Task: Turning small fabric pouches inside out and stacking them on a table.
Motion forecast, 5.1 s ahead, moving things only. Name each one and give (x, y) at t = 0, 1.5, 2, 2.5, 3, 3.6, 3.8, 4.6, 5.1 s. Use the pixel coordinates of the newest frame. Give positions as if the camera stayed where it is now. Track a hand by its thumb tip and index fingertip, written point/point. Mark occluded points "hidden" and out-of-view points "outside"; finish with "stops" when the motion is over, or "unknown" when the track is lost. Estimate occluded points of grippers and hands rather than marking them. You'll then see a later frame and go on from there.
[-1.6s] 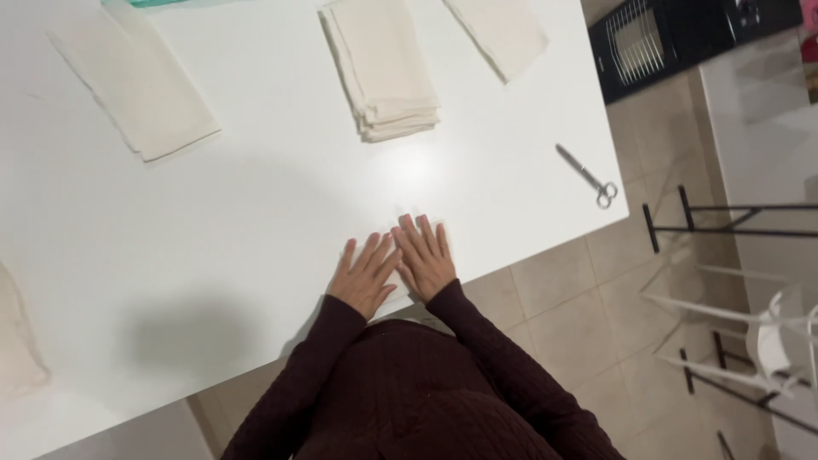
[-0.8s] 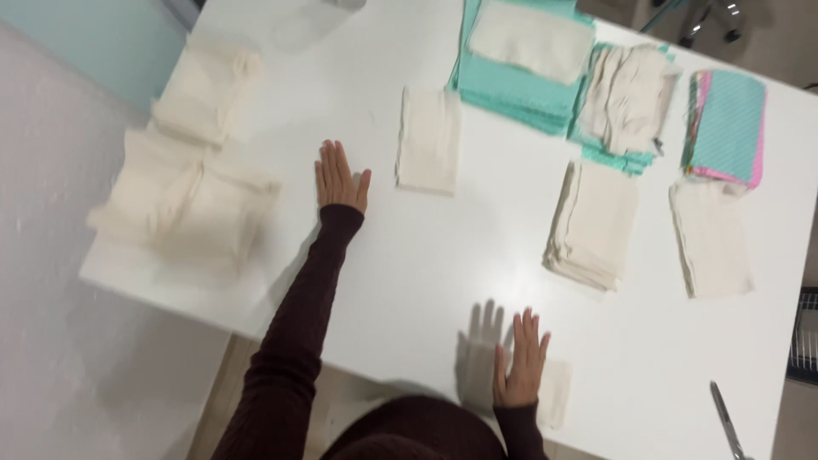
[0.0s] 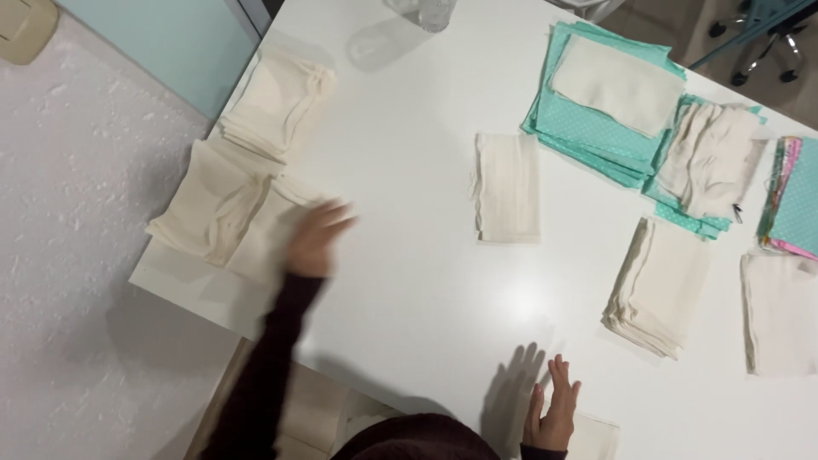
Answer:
cream fabric pouch: (582, 437) (514, 371) (506, 366) stops
stack of cream fabric pouches: (658, 286) (660, 265) (665, 335) (671, 391) stops
cream fabric pouch: hidden hidden (670, 340) outside outside outside outside outside outside
left hand: (344, 227)/(358, 213) (653, 320)/(664, 307) (666, 384)/(663, 385) outside outside outside outside outside outside
right hand: (537, 386)/(550, 363) (550, 389)/(583, 364) (690, 430)/(697, 420) outside outside outside outside outside outside

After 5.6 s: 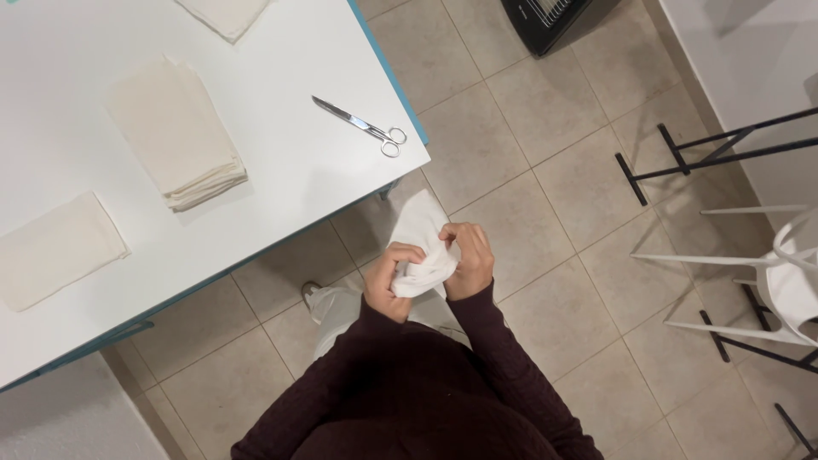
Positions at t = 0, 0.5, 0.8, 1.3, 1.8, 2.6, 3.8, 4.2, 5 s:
cream fabric pouch: (422, 249) (406, 262) (394, 252) (416, 276) (397, 276) (417, 261) (421, 277) (427, 270) (407, 265)
left hand: (428, 276)/(421, 266) (421, 275)/(412, 288) (364, 245)/(373, 231) (421, 284)/(393, 285) (387, 257)/(380, 259) (399, 266)/(406, 257) (378, 267)/(405, 287) (381, 267)/(400, 262) (385, 261)/(383, 237)
right hand: (432, 239)/(440, 241) (408, 253)/(420, 251) (400, 267)/(412, 284) (435, 245)/(437, 261) (399, 275)/(411, 285) (423, 262)/(423, 240) (459, 260)/(426, 271) (471, 261)/(447, 260) (433, 262)/(400, 274)

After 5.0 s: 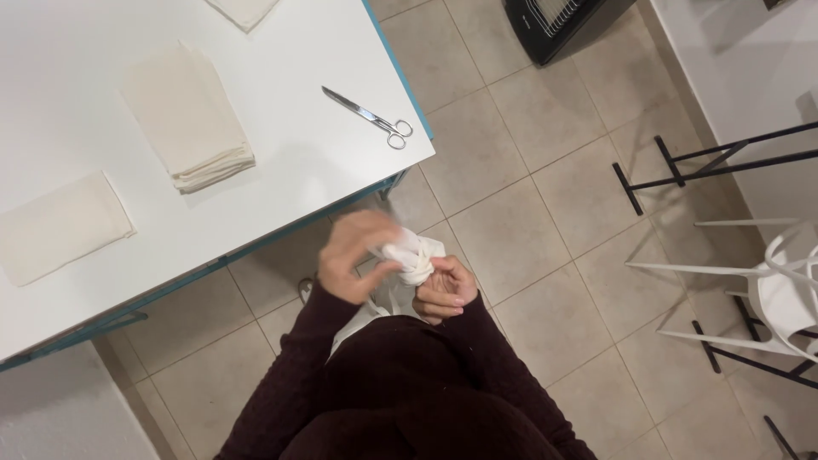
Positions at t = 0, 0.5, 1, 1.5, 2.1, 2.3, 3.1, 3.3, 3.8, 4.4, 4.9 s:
cream fabric pouch: (413, 257) (410, 256) (404, 258) (387, 254) (400, 241) (414, 241) (425, 260) (403, 248) (379, 260) (267, 204) (76, 201)
left hand: (391, 252)/(390, 228) (383, 242)/(385, 248) (326, 211)/(333, 223) (345, 216)/(360, 222) (344, 219)/(351, 246) (364, 219)/(373, 228) (359, 216)/(368, 213) (363, 217)/(369, 214) (328, 230)/(329, 224) (192, 210)/(193, 204) (22, 258)/(18, 250)
right hand: (438, 256)/(405, 266) (441, 250)/(440, 232) (487, 241)/(463, 263) (433, 265)/(429, 254) (444, 255)/(437, 240) (455, 239)/(442, 241) (500, 234)/(498, 210) (481, 233)/(499, 206) (419, 249)/(421, 242) (309, 157)/(316, 157) (157, 190)/(135, 189)

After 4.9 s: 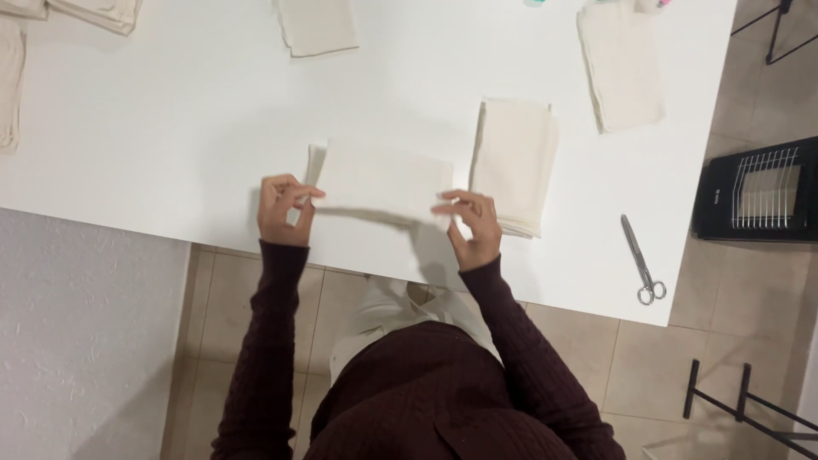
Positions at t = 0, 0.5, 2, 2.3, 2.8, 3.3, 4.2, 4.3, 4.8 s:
cream fabric pouch: (383, 183) (369, 204) (361, 205) stops
metal scissors: (642, 262) (642, 262) (644, 252) (643, 272) (625, 265) (458, 314) (442, 283) (440, 282) (556, 241)
left hand: (313, 196)/(321, 195) (337, 194)/(315, 180) (405, 214)/(413, 185) (395, 239)/(380, 244) (394, 247)/(391, 249) (391, 257)/(390, 259) (394, 263)/(395, 266) (395, 264)/(396, 267) (370, 329)/(351, 343)
right hand: (440, 215)/(434, 210) (414, 214)/(431, 184) (616, 249)/(641, 236) (645, 282)/(660, 286) (624, 270)/(633, 274) (480, 319)/(452, 316) (455, 303)/(468, 302) (454, 304)/(469, 302) (545, 274)/(558, 247)

